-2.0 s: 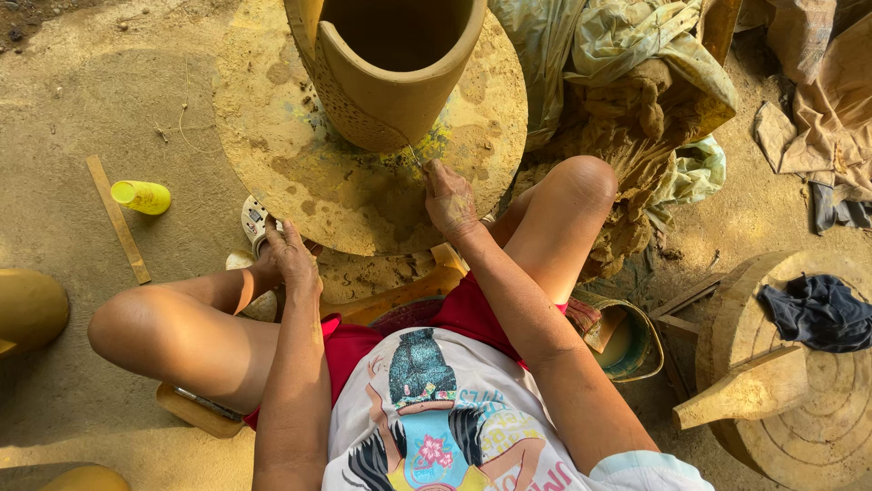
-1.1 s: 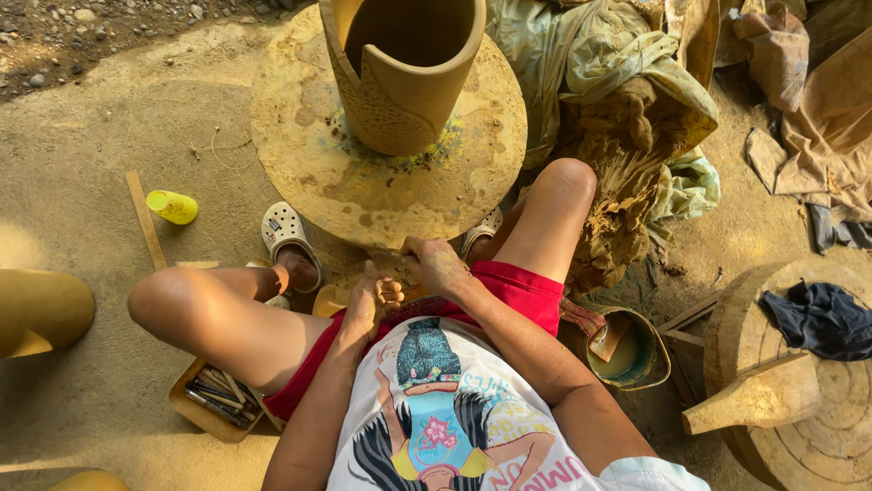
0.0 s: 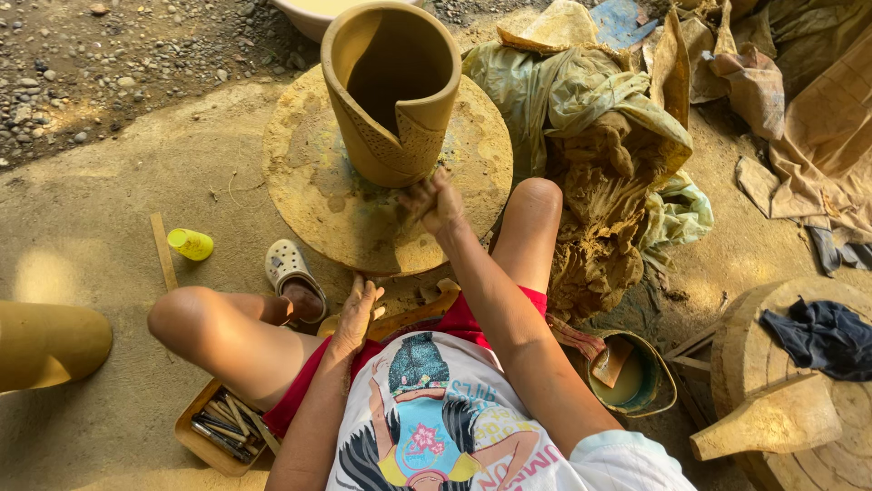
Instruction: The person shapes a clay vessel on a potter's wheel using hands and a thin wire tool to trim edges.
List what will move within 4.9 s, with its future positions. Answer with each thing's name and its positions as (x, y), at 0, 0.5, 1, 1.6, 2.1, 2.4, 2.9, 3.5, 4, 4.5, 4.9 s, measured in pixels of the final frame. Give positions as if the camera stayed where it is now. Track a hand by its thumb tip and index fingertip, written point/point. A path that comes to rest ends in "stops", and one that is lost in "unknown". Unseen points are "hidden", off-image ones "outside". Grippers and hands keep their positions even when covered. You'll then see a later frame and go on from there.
wooden carving tool: (449, 241) (423, 215) (427, 255) (356, 259) (370, 254) (372, 251) (357, 252) (330, 240) (301, 250) (258, 375) hidden
left hand: (368, 283)/(358, 274) (390, 277)/(366, 262) (381, 280)/(369, 277) (358, 276)/(367, 276) (372, 279)/(378, 281) (376, 281)/(380, 285) (361, 272)/(365, 278) (346, 262)/(350, 266) (322, 278)/(323, 270) (274, 375)/(278, 386) (171, 301)/(184, 299)
right hand: (436, 173)/(425, 166) (417, 188)/(408, 179) (412, 227)/(408, 228) (392, 262)/(401, 231) (393, 282)/(389, 238) (393, 281)/(384, 243) (454, 151)/(458, 130) (485, 76)/(466, 60) (470, 147)/(462, 151) (486, 171)/(484, 165) (489, 176)/(486, 169)

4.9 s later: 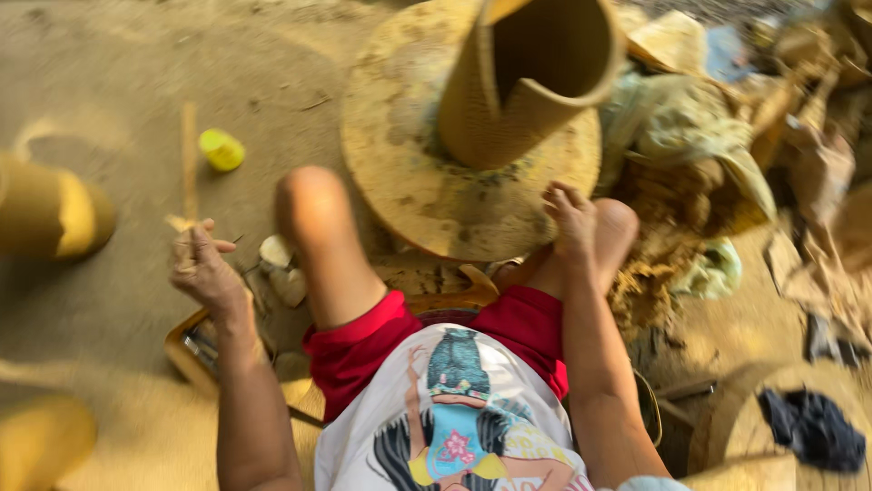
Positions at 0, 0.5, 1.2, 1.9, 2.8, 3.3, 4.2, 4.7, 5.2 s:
tall notched clay vessel: (529, 75) (529, 75) (529, 75) (529, 75) (529, 75) (521, 67) (503, 64) stops
left hand: (201, 231)/(214, 232) (419, 242)/(396, 203) (413, 244)/(407, 221) (412, 246)/(402, 220) (404, 244)/(372, 201) (401, 239)/(373, 204) (412, 241)/(371, 199) (410, 237)/(373, 196) (402, 235)/(369, 199)
right hand: (557, 187)/(555, 178) (530, 205)/(547, 181) (488, 177)/(483, 161) (669, 336)/(663, 327) (694, 239)/(716, 214) (572, 116)/(590, 69) (521, 215)/(549, 189) (524, 207)/(561, 195) (530, 202)/(560, 191)

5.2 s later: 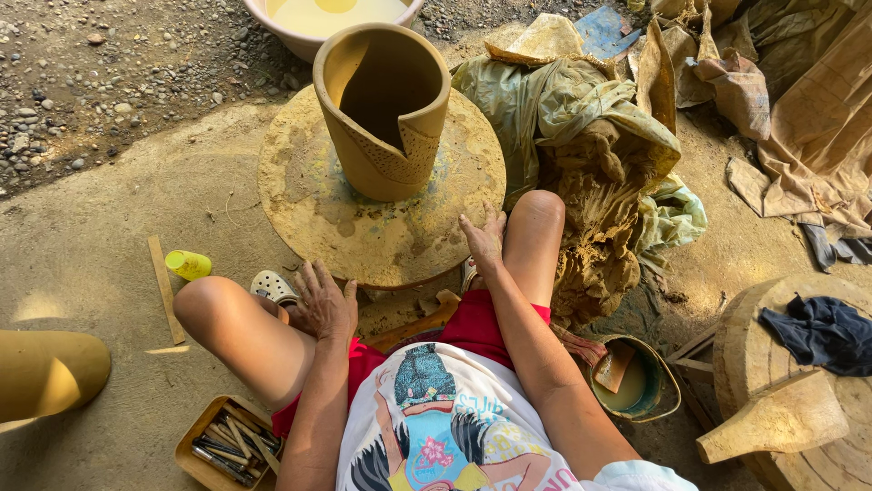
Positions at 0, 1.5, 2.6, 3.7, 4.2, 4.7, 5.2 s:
left hand: (355, 283)/(315, 260) (358, 286)/(324, 265) outside (159, 351)/(158, 360) (196, 344)/(189, 341) (255, 362)/(248, 360) (246, 339)/(240, 342)
right hand: (460, 218)/(487, 200) (423, 160)/(405, 126) (479, 184)/(498, 167) (515, 182)/(506, 153) (537, 171)/(539, 161) (518, 159)/(513, 154) (522, 165)/(520, 166)

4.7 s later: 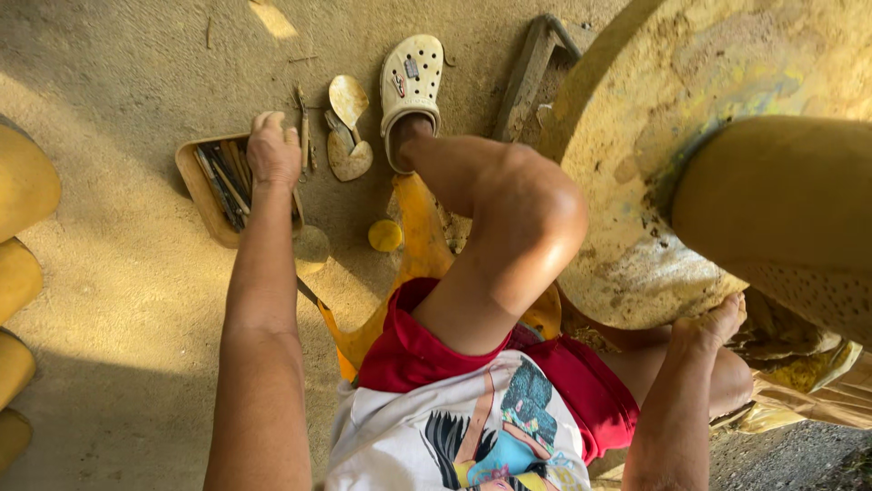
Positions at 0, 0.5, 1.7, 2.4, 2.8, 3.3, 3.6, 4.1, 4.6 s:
thin cutting wire: hidden hidden hidden outside (615, 387) (613, 345) (718, 435) outside outside
left hand: (293, 129)/(285, 116) (310, 102)/(294, 89) outside (590, 428)/(594, 420) (570, 346)/(583, 327) (566, 320)/(578, 289) (678, 414)/(729, 432) outside outside
right hand: (740, 286)/(738, 268) (733, 291)/(725, 283) outside outside (650, 446)/(662, 444) (628, 389)/(629, 390) (716, 434)/(725, 438) outside outside

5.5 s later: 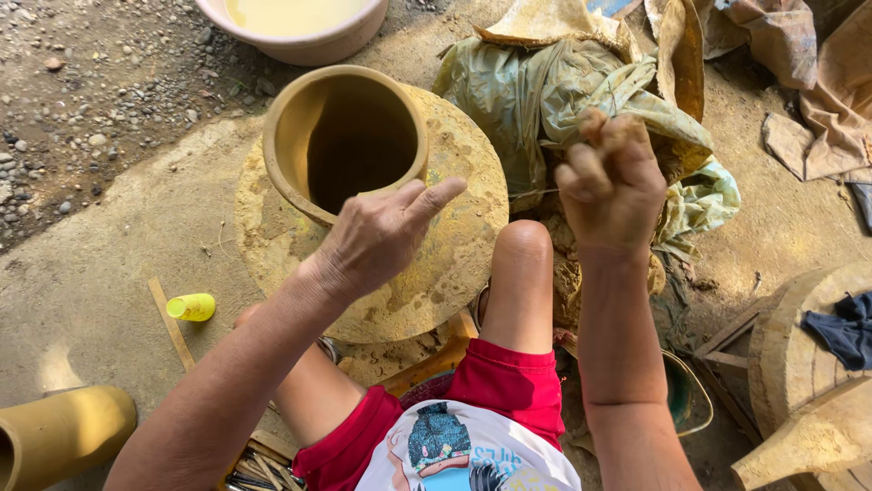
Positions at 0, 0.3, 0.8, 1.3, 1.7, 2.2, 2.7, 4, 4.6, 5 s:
thin cutting wire: (525, 192) (433, 145) (412, 112) (410, 110) (409, 111) (408, 115) (407, 122) (406, 144) stops
left hand: (421, 201)/(455, 171) (395, 151)/(404, 140) (374, 110)/(380, 111) (371, 114)/(381, 111) (372, 116)/(381, 114) (375, 121)/(382, 120) (375, 126)/(381, 127) (372, 144)/(378, 145) stops
right hand: (627, 132)/(616, 143) (456, 150)/(458, 135) (442, 113)/(441, 106) (438, 109)/(440, 104) (438, 122)/(437, 110) (441, 132)/(439, 122) (439, 140)/(436, 129) (436, 162)/(433, 150) stops

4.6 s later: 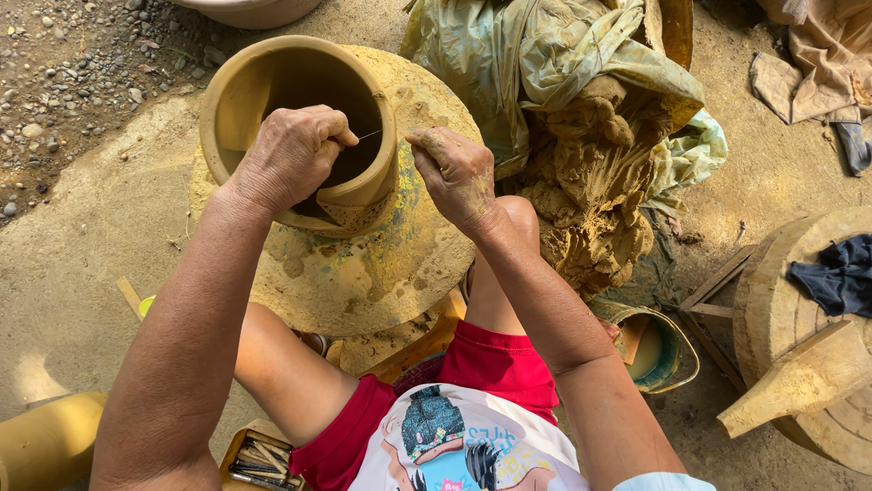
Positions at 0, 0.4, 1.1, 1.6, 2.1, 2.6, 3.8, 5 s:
thin cutting wire: (377, 132) (379, 132) (372, 130) (372, 123) (362, 105) (359, 86) (366, 95) (368, 130)
left hand: (338, 137)/(349, 140) (340, 139)/(349, 140) (348, 127)/(341, 129) (345, 121)/(345, 116) (326, 110)/(333, 107) (320, 100)/(327, 93) (326, 114)/(330, 113) (333, 139)/(336, 138)
right hand: (412, 148)/(410, 134) (413, 147)/(411, 136) (410, 123)/(411, 116) (409, 115)/(410, 109) (394, 95)/(397, 86) (384, 75)/(389, 68) (390, 100)/(395, 90) (400, 134)/(400, 128)

